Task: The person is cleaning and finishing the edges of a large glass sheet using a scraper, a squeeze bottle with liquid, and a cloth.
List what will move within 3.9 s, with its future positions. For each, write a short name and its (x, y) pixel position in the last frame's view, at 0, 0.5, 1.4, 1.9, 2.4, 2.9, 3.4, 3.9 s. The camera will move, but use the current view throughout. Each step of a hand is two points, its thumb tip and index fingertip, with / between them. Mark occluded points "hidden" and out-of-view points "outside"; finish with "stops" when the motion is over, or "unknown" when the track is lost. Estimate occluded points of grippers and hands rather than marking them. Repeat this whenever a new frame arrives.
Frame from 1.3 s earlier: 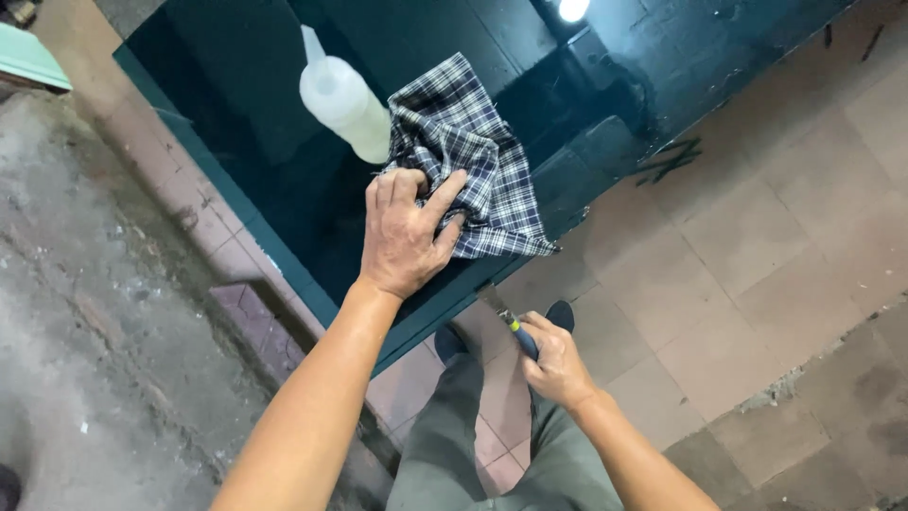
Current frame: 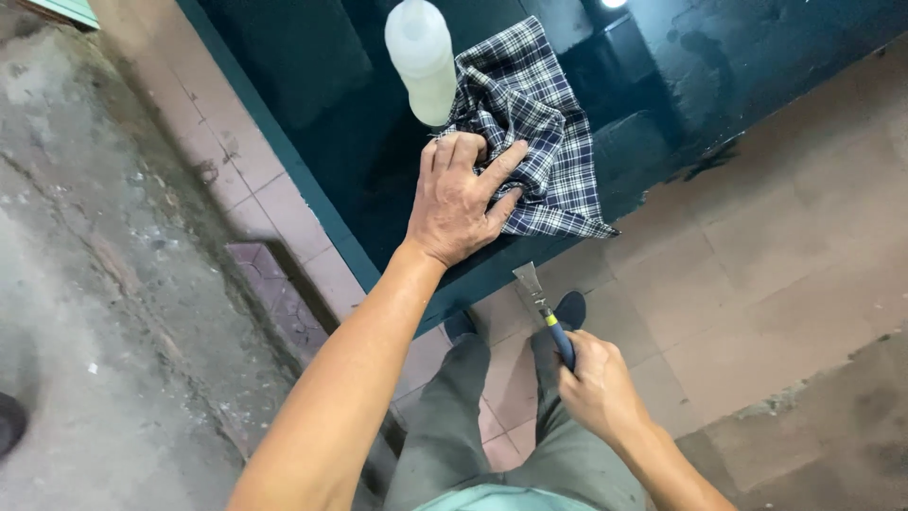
blue and white plaid cloth: (528, 135) (528, 135) (528, 135) (535, 149) (406, 223) (355, 157) stops
blue-handled glass pliers: (550, 319) (555, 319) (536, 322) (535, 304) (531, 318) (566, 318) (574, 308) (701, 443)
left hand: (514, 187)/(519, 144) (521, 196)/(523, 143) (518, 174)/(406, 121) (478, 193)/(503, 156) (346, 274)/(345, 239) (407, 231)/(380, 198) (470, 292)/(469, 294) (460, 283)/(461, 295)
right hand: (567, 361)/(574, 372) (573, 356)/(574, 377) (544, 375)/(545, 374) (536, 329)/(532, 328) (537, 370)/(530, 374) (557, 337)/(565, 356) (590, 332)/(586, 341) (700, 488)/(681, 465)

